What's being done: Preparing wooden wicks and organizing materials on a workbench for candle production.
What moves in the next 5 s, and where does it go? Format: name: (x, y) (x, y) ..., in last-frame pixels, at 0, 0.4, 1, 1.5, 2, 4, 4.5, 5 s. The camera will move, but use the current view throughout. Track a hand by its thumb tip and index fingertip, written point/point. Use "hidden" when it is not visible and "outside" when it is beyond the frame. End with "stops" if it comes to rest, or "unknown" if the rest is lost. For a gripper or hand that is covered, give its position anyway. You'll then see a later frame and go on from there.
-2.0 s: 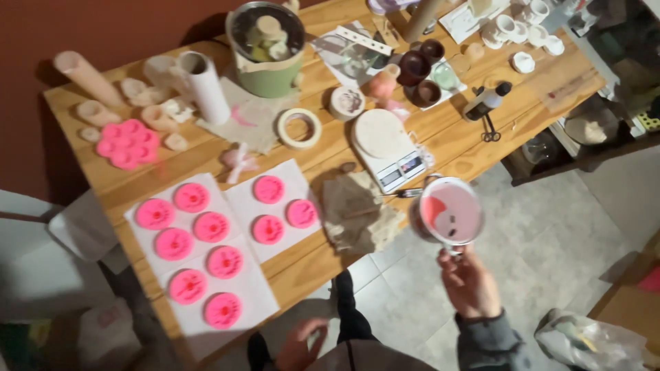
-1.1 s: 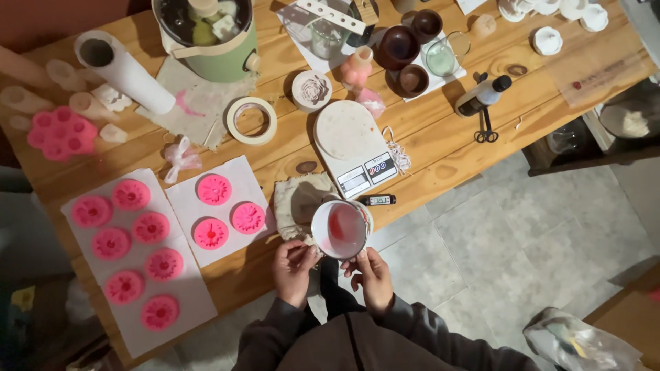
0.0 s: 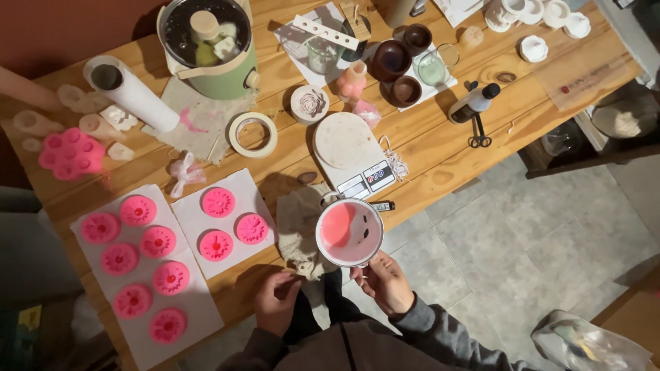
white enamel pot of pink wax: (349, 232) (347, 237) (340, 210) (285, 176) (201, 126) (435, 121) (423, 125) (420, 124)
white paper roll: (132, 94) (132, 94) (132, 94) (132, 94) (96, 91) (104, 128) stops
left hand: (299, 286)/(290, 276) (293, 287)/(286, 278) (244, 324)/(235, 319) (127, 143)/(89, 124) (111, 95)/(75, 70) (44, 264)/(24, 233) (172, 348)/(67, 353) outside
right hand: (372, 256)/(360, 260) (377, 248)/(364, 255) (375, 213)/(362, 223) (336, 192)/(326, 202) (267, 149)/(258, 157) (442, 143)/(431, 150) (433, 144)/(423, 149) (438, 144)/(422, 155)

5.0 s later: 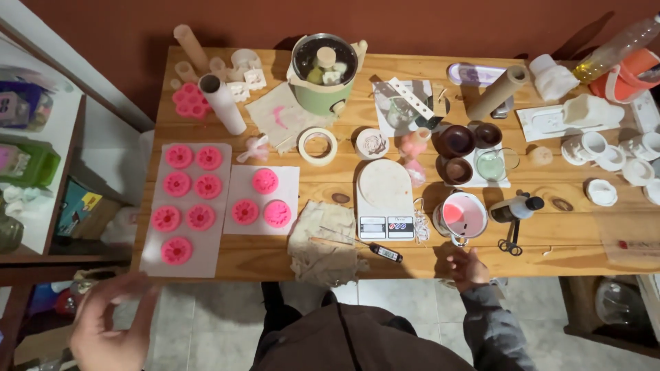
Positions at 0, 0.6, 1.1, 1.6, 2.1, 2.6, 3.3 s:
stained beige rag: (325, 244) (325, 244) (325, 244) (325, 244) (325, 244) (325, 244) (342, 247)
black digital probe thermometer: (386, 251) (386, 251) (386, 251) (386, 251) (386, 251) (391, 253) (349, 260)
flat wooden stick: (331, 242) (325, 245) (335, 242) (302, 265) (256, 261) stops
left hand: (155, 298)/(136, 286) (106, 324)/(115, 326) (55, 305)/(61, 303) (106, 275)/(106, 267) (129, 279)/(131, 274) (260, 293)/(263, 272) (338, 292)/(334, 263)
right hand: (475, 247)/(456, 250) (350, 255)/(350, 251) (349, 252)/(357, 247) (307, 283)/(314, 280) (280, 266)/(284, 262) (393, 259)/(396, 245) (345, 277)/(356, 272)

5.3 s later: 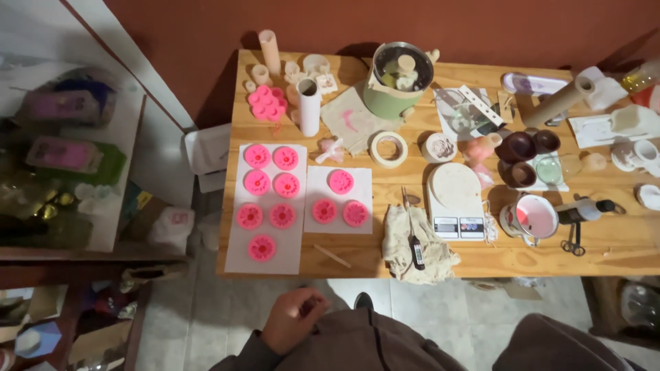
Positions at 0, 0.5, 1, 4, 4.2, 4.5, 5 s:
gold tin can: hidden hidden hidden outside outside outside (110, 289)
waxy wooden stirring stick: hidden hidden hidden outside outside outside (64, 280)

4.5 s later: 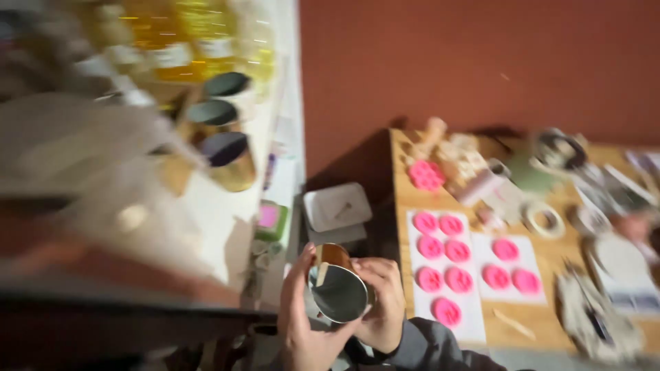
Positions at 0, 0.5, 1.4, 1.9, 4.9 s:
gold tin can: (336, 288) outside outside (600, 336) hidden
waxy wooden stirring stick: (322, 272) (500, 369) (598, 370) (645, 345) hidden
roll of masking tape: (543, 220) (543, 220) (543, 220) (543, 220) outside
left hand: (365, 308)/(306, 259) outside/(480, 332) outside (614, 363)/(592, 309) unknown
right hand: (336, 303)/(354, 265) outside/(516, 369) outside (649, 360)/(649, 346) outside

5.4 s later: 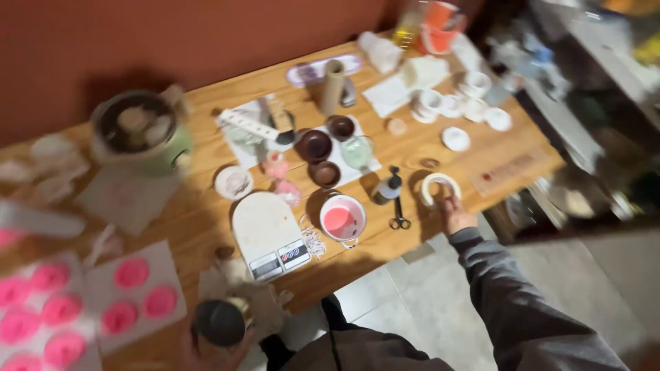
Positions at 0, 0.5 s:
gold tin can: (222, 322) (228, 300)
roll of masking tape: (440, 191) (424, 170)
left hand: (254, 336)/(211, 309) (254, 316)/(205, 290)
right hand: (443, 211)/(442, 202) (426, 190)/(426, 181)

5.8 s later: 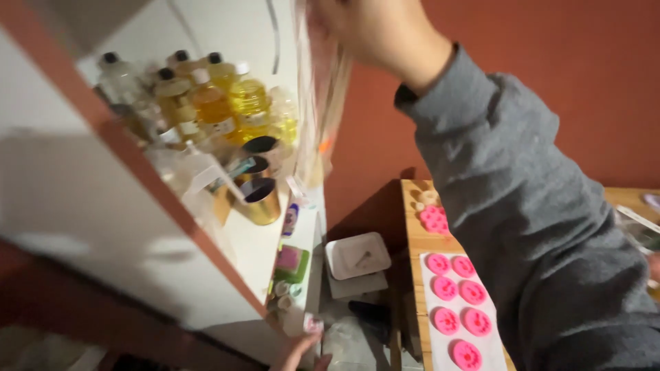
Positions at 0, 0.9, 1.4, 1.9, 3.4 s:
clear bag of wooden skewers: (322, 98) outside outside outside outside
left hand: (338, 351)/(321, 325) outside outside outside outside
right hand: (324, 11)/(326, 19) outside outside outside outside

